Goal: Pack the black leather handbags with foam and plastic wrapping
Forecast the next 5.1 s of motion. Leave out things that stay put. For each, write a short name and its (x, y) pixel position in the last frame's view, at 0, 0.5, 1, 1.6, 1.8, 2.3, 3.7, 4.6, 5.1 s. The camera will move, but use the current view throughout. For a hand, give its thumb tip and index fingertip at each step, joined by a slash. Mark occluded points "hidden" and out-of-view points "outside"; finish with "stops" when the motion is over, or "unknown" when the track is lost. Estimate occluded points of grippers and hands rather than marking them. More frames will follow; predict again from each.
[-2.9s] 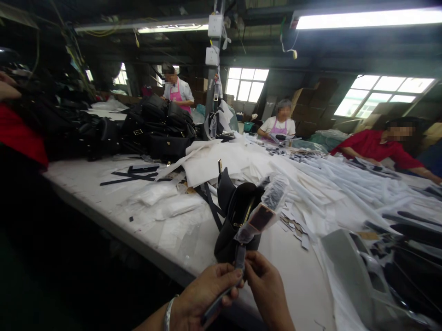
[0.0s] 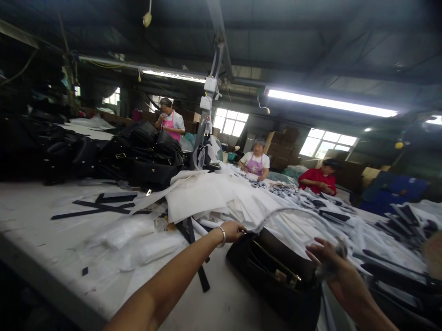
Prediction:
black leather handbag: (276, 280) (268, 291) (264, 292) (268, 290) (269, 284) (271, 286) (265, 285) (264, 283) (265, 280)
clear plastic strap sleeve: hidden hidden hidden hidden hidden (180, 291) outside outside outside
left hand: (249, 232)/(249, 228) (246, 293)/(248, 302) (233, 308)/(228, 292) (193, 257)/(192, 251) (192, 257)/(190, 251) (192, 291)/(187, 285) (203, 319)/outside outside outside
right hand: (322, 242)/(318, 240) (284, 211)/(284, 214) unknown

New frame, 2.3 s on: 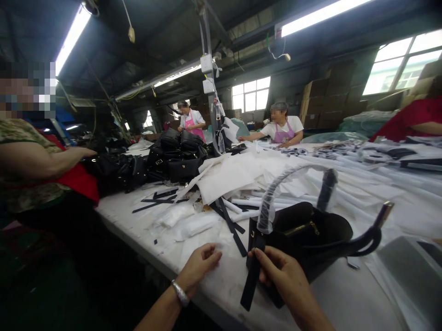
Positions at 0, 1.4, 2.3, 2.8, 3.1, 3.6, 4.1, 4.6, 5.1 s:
black leather handbag: (300, 246) (293, 246) (293, 245) (293, 241) stops
clear plastic strap sleeve: (215, 253) (224, 302) (216, 314) (213, 313) (214, 318) stops
left hand: (223, 252)/(222, 249) (234, 272)/(239, 283) (229, 289)/(229, 296) (225, 292)/(228, 298) (226, 298)/(230, 305) (224, 299)/(225, 306) (225, 295)/(227, 303) (225, 296)/(230, 304) (226, 299)/(227, 294)
right hand: (254, 249)/(251, 258) (255, 252)/(252, 259) (258, 250)/(252, 253) (255, 246)/(252, 245) stops

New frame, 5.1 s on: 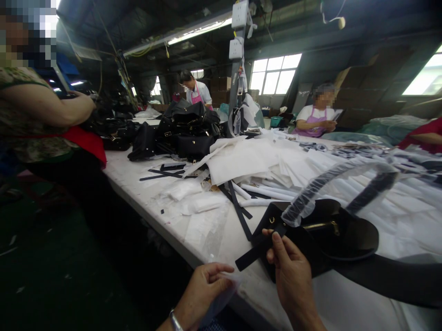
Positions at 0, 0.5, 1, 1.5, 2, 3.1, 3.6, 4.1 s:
clear plastic strap sleeve: (221, 294) (223, 294) (222, 289) (223, 288) (222, 283) (228, 277) (262, 253) (265, 245)
left hand: (235, 279)/(233, 273) (235, 273)/(237, 289) (234, 270)/(236, 281) (236, 271)/(237, 281) (232, 267)/(232, 274) (239, 264)/(237, 264) (279, 239)/(271, 236) (266, 214)/(269, 221)
right hand: (274, 235)/(266, 232) (274, 235)/(266, 231) (274, 235)/(266, 232) (274, 235)/(266, 232) (273, 235)/(266, 232) (264, 240)/(258, 235) (283, 249)/(272, 242) (279, 235)/(272, 239)

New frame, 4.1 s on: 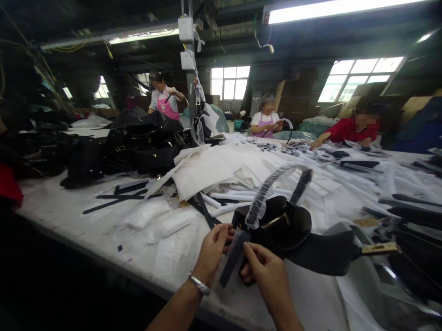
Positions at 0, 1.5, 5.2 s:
black leather handbag: (275, 234) (264, 234) hidden
left hand: (230, 226)/(235, 230) (237, 243)/(238, 245) unknown
right hand: (243, 244)/(240, 247) (241, 236)/(243, 257) outside

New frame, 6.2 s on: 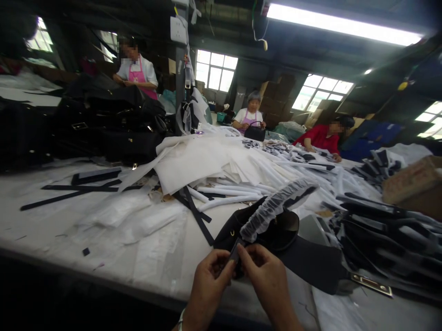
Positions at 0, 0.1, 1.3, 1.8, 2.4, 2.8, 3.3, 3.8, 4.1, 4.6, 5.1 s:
black leather handbag: (259, 234) (259, 234) (265, 234) (265, 235) (260, 236) (255, 238) (257, 239) (263, 263) (266, 261) (256, 257) (264, 228)
clear plastic strap sleeve: (231, 262) (230, 261) (230, 276) (232, 272) (227, 263) (228, 261) (225, 234) (211, 266) (207, 250) hidden hidden
left hand: (236, 260)/(233, 258) (235, 259)/(233, 257) (241, 267)/(238, 279) (242, 267)/(241, 273) (235, 260)/(233, 260) (222, 246)/(215, 231) (231, 225)/(225, 215) (211, 229)/(209, 221) (249, 307)/(266, 260) (232, 273)/(236, 237) (273, 241)/(245, 205)
right hand: (238, 247)/(241, 262) (238, 247)/(241, 262) (240, 257)/(242, 256) (245, 258)/(245, 250) (247, 258)/(241, 255) (308, 259)/(299, 253) (289, 221)/(283, 213) (305, 243)/(299, 243) (292, 282)/(287, 247) (290, 296)/(268, 260) (289, 252)/(280, 238)

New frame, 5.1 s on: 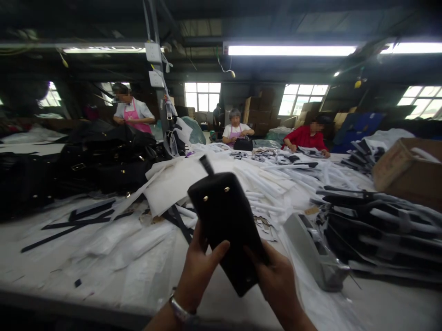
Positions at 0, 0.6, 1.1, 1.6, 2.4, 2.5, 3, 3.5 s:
black leather handbag: (228, 230) (228, 255) (230, 286) (230, 278) (230, 266) stops
clear plastic strap sleeve: hidden (175, 262) (177, 288) (174, 279) (171, 267) stops
left hand: (226, 238)/(209, 212) (246, 283)/(256, 274) unknown

